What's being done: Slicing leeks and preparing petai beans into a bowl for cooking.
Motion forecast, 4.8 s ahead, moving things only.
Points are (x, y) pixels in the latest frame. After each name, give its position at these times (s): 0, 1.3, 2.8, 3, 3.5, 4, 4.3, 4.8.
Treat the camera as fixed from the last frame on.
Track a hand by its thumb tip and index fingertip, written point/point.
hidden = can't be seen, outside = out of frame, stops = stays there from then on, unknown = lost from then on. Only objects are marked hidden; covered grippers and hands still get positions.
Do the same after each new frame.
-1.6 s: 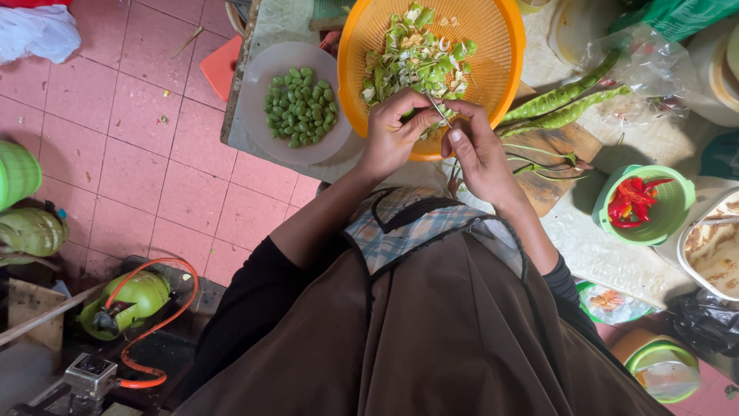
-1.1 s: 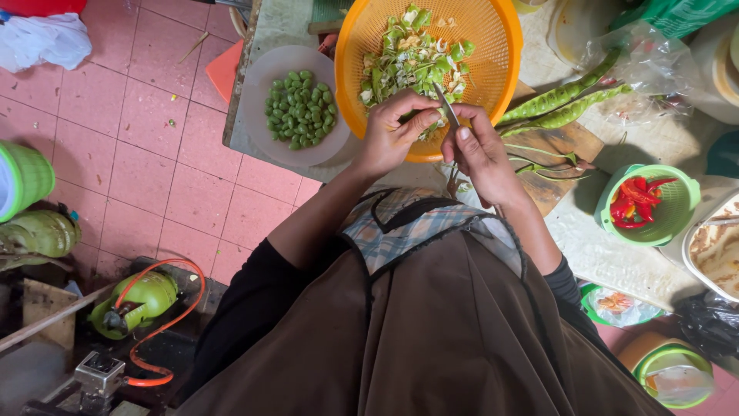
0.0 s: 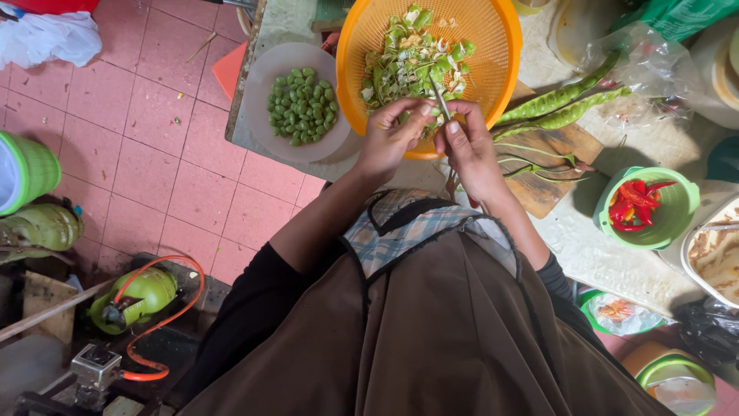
small piece of petai pod with beans: (432, 111) (408, 117) (352, 76) (367, 75) (367, 64) (350, 56) (365, 50) (362, 52)
left hand: (425, 112)/(434, 106) (422, 124)/(416, 111) (343, 67)/(352, 70) (365, 86)/(373, 74) (370, 70)/(379, 48) (360, 59)/(365, 43) (362, 57)/(368, 39) (362, 59)/(361, 46)
right hand: (450, 122)/(443, 110) (430, 144)/(430, 117) (361, 88)/(359, 77) (374, 76)/(369, 67) (370, 76)/(376, 43) (367, 77)/(368, 48) (391, 64)/(388, 48) (389, 59)/(387, 44)

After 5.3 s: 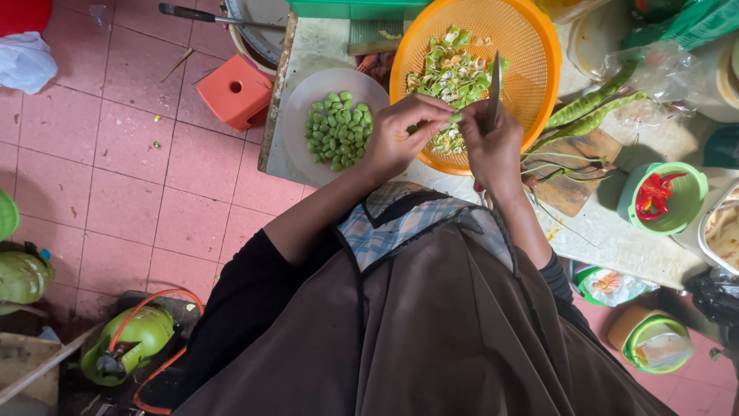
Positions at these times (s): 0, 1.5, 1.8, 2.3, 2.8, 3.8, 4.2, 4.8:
small piece of petai pod with beans: (455, 118) (352, 150) (412, 136) (498, 141) (490, 148) (508, 145) (504, 148) (494, 139)
left hand: (445, 123)/(445, 116) (364, 139)/(353, 135) (409, 141)/(408, 128) (495, 144)/(495, 124) (492, 148)/(492, 141) (507, 153)/(502, 133) (501, 152)/(500, 144) (485, 141)/(490, 133)
right hand: (464, 118)/(467, 116) (518, 149)/(502, 129) (510, 144)/(507, 142) (530, 169)/(521, 137) (519, 169)/(517, 143) (533, 164)/(520, 134) (540, 155)/(519, 155) (549, 145)/(534, 126)

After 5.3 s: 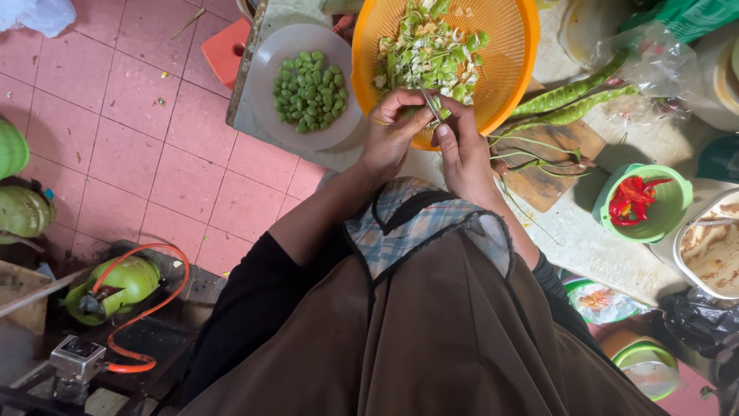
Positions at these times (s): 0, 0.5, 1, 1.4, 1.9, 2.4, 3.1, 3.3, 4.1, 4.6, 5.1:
small piece of petai pod with beans: (432, 112) (436, 103) (423, 99) (413, 83) (407, 86) (407, 87) (412, 88) (413, 84) (414, 89) (402, 93) (412, 89)
left hand: (429, 111)/(424, 101) (425, 105)/(430, 91) (423, 106)/(425, 91) (413, 84)/(415, 71) (410, 89)/(411, 76) (408, 96)/(406, 81) (409, 89)/(412, 82) (407, 85)/(414, 69) (405, 88)/(410, 79) (406, 92)/(413, 86) (410, 93)/(415, 75)
right hand: (440, 126)/(443, 103) (463, 112)/(455, 95) (461, 97)/(475, 90) (463, 101)/(467, 78) (418, 107)/(422, 81) (423, 103)/(420, 86) (419, 105)/(419, 84) (430, 99)/(423, 84) (437, 106)/(440, 77) (418, 116)/(420, 92) (438, 110)/(431, 91)

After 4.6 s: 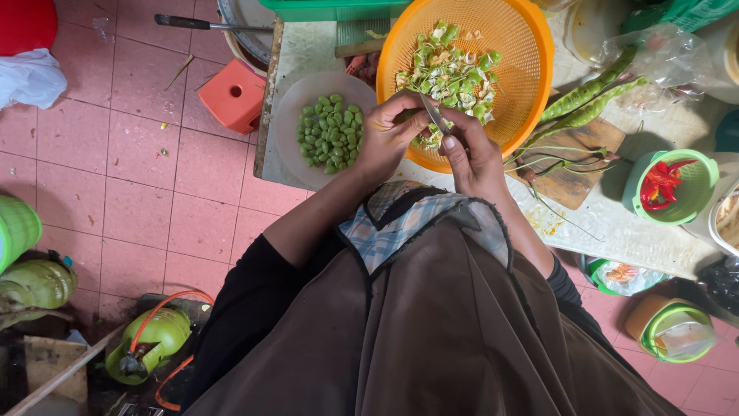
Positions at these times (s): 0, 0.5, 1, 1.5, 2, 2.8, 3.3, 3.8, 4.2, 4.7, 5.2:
small piece of petai pod with beans: (425, 116) (434, 110) (430, 118) (444, 108) (444, 108) (446, 115) (382, 99) (392, 121) (440, 115) (442, 121) (455, 116)
left hand: (430, 114)/(435, 107) (433, 114)/(436, 96) (433, 120)/(433, 115) (434, 114)/(440, 101) (441, 117)/(441, 100) (443, 124)/(441, 107) (380, 107)/(379, 93) (391, 123)/(390, 113) (444, 122)/(445, 104) (445, 129)/(446, 119) (454, 128)/(451, 104)
right hand: (446, 137)/(445, 113) (464, 128)/(453, 109) (447, 136)/(448, 112) (484, 122)/(478, 102) (475, 128)/(474, 107) (457, 134)/(455, 112) (483, 114)/(477, 99) (473, 121)/(475, 95) (467, 147)/(463, 114) (466, 140)/(463, 125) (477, 124)/(472, 112)

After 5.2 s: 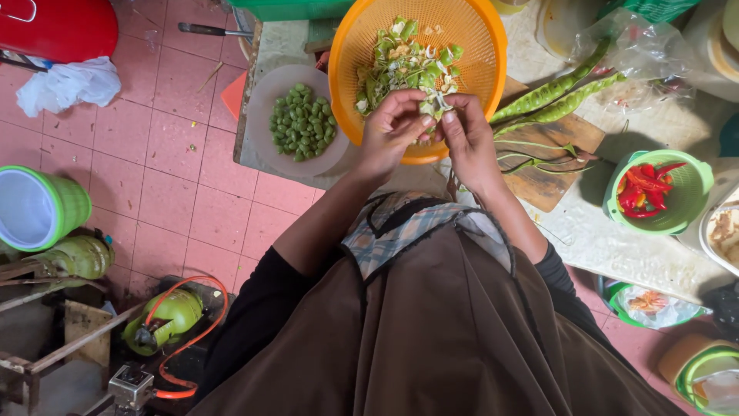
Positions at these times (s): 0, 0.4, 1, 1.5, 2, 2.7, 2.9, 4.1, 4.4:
small piece of petai pod with beans: (428, 109) (420, 112) (413, 113) (423, 112) (420, 112) (410, 108) (421, 116) (432, 118) (435, 114)
left hand: (427, 119)/(425, 97) (420, 116)/(418, 105) (418, 116)/(417, 103) (420, 119)/(421, 104) (412, 117)/(416, 102) (408, 112)/(413, 97) (413, 116)/(414, 103) (429, 125)/(414, 92) (430, 121)/(432, 106)
right hand: (446, 114)/(444, 104) (452, 108)/(450, 88) (433, 132)/(435, 100) (450, 120)/(441, 97) (455, 124)/(433, 110) (451, 117)/(450, 92) (440, 128)/(435, 105) (447, 129)/(442, 115) (460, 122)/(454, 108)

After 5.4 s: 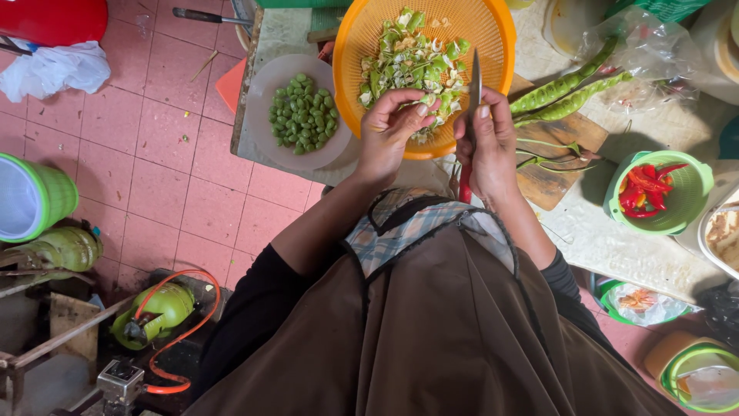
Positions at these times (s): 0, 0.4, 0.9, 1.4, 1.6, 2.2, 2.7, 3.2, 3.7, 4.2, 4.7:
long green petai pod: (568, 104) (568, 104) (568, 104) (568, 104) (568, 104) (568, 104) (568, 104) (636, 73) (718, 99) (727, 105) (677, 110)
small piece of petai pod with beans: (425, 104) (428, 106) (420, 101) (400, 97) (368, 95) hidden hidden hidden hidden hidden hidden
left hand: (422, 109)/(424, 96) (424, 114)/(421, 98) (415, 111)/(416, 93) (387, 100)/(397, 96) (355, 97)/(365, 93) (354, 123)/(342, 98) (484, 113)/(492, 91) (610, 94)/(624, 67) (648, 104)/(650, 96) (648, 106)/(649, 108) (664, 86)/(643, 97)
right hand: (483, 107)/(474, 93) (443, 125)/(438, 99) (458, 114)/(451, 90) (449, 110)/(437, 95) (442, 109)/(445, 111) (453, 113)/(462, 119) (531, 158)/(545, 147) (610, 180)/(603, 172) (665, 144)/(709, 116) (660, 114)/(700, 81) (705, 109)/(719, 103)

